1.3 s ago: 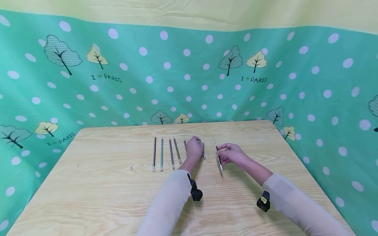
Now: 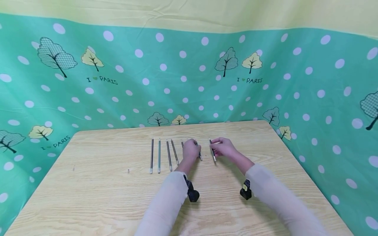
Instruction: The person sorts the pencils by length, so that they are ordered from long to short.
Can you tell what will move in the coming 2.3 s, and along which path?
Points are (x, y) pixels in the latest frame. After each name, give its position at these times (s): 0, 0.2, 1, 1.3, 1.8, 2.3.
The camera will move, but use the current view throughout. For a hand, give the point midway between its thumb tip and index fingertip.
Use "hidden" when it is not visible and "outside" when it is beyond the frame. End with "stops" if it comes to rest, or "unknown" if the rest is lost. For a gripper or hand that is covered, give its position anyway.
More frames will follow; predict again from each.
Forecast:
short black pencil: (213, 151) (210, 150) (207, 149) stops

